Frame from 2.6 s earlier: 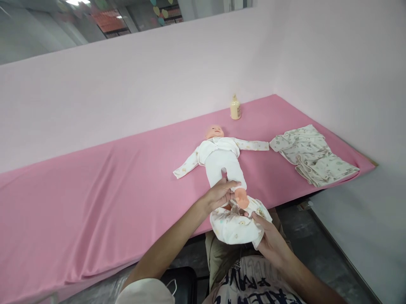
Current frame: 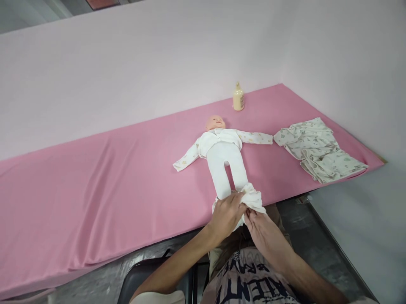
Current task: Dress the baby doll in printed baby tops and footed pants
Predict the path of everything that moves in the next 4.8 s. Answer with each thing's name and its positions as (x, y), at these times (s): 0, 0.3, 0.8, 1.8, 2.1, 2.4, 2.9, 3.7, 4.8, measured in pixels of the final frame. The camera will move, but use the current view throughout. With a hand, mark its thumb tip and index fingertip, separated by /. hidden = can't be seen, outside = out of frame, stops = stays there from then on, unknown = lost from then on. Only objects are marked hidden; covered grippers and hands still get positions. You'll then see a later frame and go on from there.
printed footed baby pants: (249, 202) (245, 206) (244, 207) (239, 204) (237, 206) (237, 206) (235, 201) (237, 200) (237, 198)
left hand: (241, 203)/(245, 194) (241, 197)/(241, 201) (243, 201)/(245, 197) (238, 206)/(237, 191) (222, 206)/(220, 207) (215, 206)/(222, 206) (215, 188)/(214, 190) (216, 187)/(216, 189) (200, 148)/(205, 147)
right hand: (248, 216)/(246, 203) (251, 220)/(247, 206) (258, 212)/(262, 203) (259, 204)/(255, 180) (253, 185)/(249, 184) (252, 185)/(253, 186) (251, 182)/(254, 183) (240, 178)/(250, 177) (249, 180)/(247, 178)

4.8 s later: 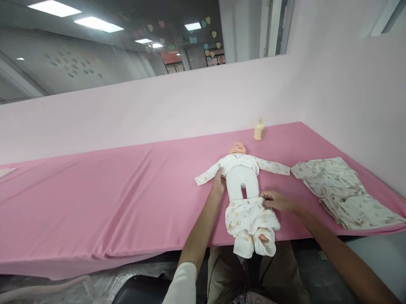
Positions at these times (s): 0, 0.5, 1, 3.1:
printed footed baby pants: (250, 223) (250, 223) (247, 225) (241, 216)
right hand: (263, 206)/(262, 204) (257, 201)/(264, 203) (231, 205)/(239, 204) (255, 205)/(255, 207)

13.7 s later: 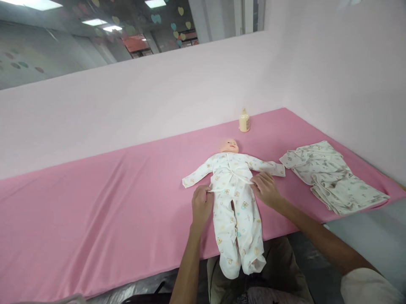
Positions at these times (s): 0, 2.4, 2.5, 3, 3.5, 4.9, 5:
left hand: (208, 193)/(211, 192) (224, 160)/(225, 157) (223, 159)/(224, 155) (223, 159)/(226, 159) (222, 157)/(224, 158) (223, 164)/(221, 166) (223, 164)/(220, 167)
right hand: (252, 181)/(251, 186) (228, 152)/(227, 153) (229, 152)/(228, 156) (226, 155)/(226, 158) (229, 153)/(231, 156) (229, 161)/(230, 163) (229, 161)/(231, 163)

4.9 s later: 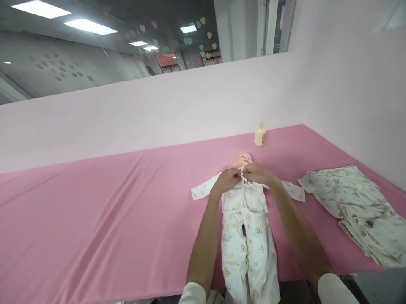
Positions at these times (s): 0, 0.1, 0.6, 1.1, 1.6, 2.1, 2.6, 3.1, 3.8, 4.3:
white printed baby top: (244, 193) (244, 193) (243, 189) (243, 192) (242, 190) (244, 187) (242, 189) (242, 186) (254, 183) (257, 185)
left hand: (238, 179)/(236, 181) (239, 179)/(236, 182) (233, 177)/(230, 180) (234, 179)/(230, 181) (234, 178)/(234, 179) (239, 186)/(238, 191) (238, 182)/(240, 186) (231, 179)/(225, 183) (225, 175)/(219, 171) (214, 175)/(215, 178)
right hand: (246, 177)/(247, 179) (246, 177)/(248, 179) (254, 173)/(256, 175) (246, 186)/(244, 187) (247, 182)/(247, 184) (247, 184)/(252, 183) (245, 183)/(251, 180) (250, 176)/(256, 174) (290, 179)/(289, 180) (222, 184)/(219, 183)

